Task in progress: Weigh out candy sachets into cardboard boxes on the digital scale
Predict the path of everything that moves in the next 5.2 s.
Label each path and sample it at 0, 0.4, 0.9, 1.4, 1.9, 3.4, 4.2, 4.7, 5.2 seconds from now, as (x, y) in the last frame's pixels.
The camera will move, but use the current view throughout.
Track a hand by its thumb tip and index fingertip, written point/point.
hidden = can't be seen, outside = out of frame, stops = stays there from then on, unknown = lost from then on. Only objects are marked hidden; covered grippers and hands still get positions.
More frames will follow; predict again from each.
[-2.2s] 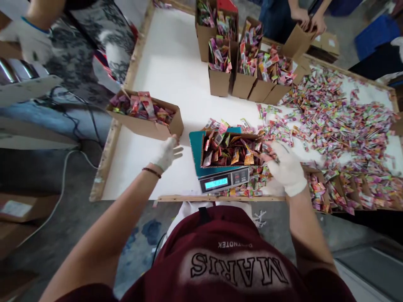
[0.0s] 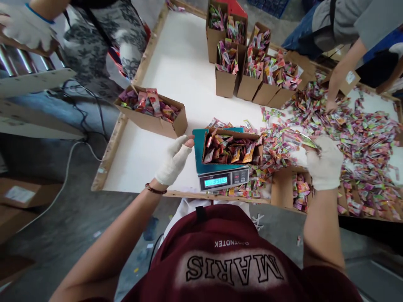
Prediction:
cardboard box of candy sachets: (232, 148) (233, 148) (180, 147) (139, 146) (145, 131) stops
cardboard box of candy sachets: (293, 190) (292, 188) (288, 164) (243, 139) (240, 137) (236, 156) stops
left hand: (193, 142)/(195, 139) (209, 143)/(205, 141) unknown
right hand: (306, 148)/(303, 142) (285, 190)/(288, 186) (295, 185)/(294, 178) (248, 156)/(243, 155) (264, 143)/(268, 132) unknown

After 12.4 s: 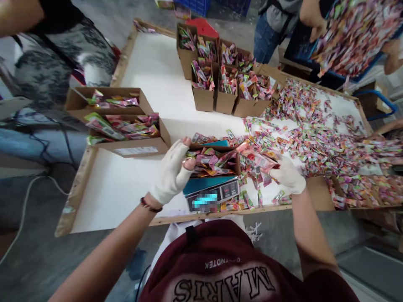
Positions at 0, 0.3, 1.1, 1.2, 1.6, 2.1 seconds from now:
cardboard box of candy sachets: (213, 162) (213, 162) (213, 162) (213, 162) (213, 162) (205, 161)
handful of candy sachets: (257, 159) (207, 160) hidden hidden hidden hidden
left hand: (191, 164)/(188, 141) (177, 162)/(174, 135) (220, 219)/(216, 214) (221, 219)/(218, 213) unknown
right hand: (259, 165)/(253, 155) (215, 164)/(202, 154) unknown

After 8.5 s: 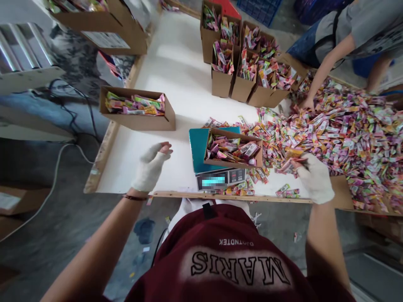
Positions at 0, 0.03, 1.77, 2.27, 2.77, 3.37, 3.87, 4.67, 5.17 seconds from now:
cardboard box of candy sachets: (345, 193) (345, 193) (291, 182) (273, 178) (272, 178) (272, 178) (273, 177) (271, 177) (283, 174)
pink and white candy sachet: hidden hidden hidden (265, 137) (253, 137) (262, 139) (282, 127) (287, 111) hidden
left hand: (169, 148)/(170, 145) (172, 146)/(173, 143) (247, 149)/(242, 146) (261, 139)/(256, 141) (246, 139)/(239, 144) (254, 139)/(250, 145) (273, 131)/(276, 129) (293, 124)/(289, 105) (230, 168)/(230, 163)
right hand: (295, 163)/(294, 161) (296, 164)/(296, 162) (282, 190)/(280, 188) (267, 187)/(269, 185) (268, 187)/(269, 185) (268, 187)/(269, 186) (269, 187)/(270, 185) (269, 188)/(270, 186) (286, 187)/(286, 186)

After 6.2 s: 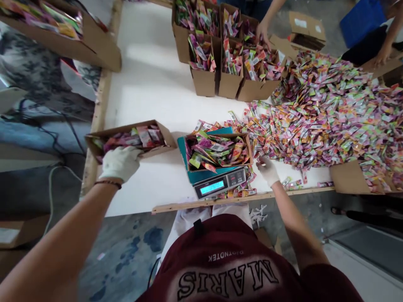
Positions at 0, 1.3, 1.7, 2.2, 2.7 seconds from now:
cardboard box of candy sachets: (218, 152) (214, 148) (216, 146) (221, 151) (170, 163)
left hand: (140, 155)/(140, 155) (171, 160)/(172, 148) (175, 161)/(179, 150) (217, 156)/(218, 148) (175, 182)/(181, 183)
right hand: (255, 160)/(256, 161) (219, 146)/(217, 138) (242, 133)/(240, 137) (272, 148)/(271, 141) (254, 104)/(255, 97)

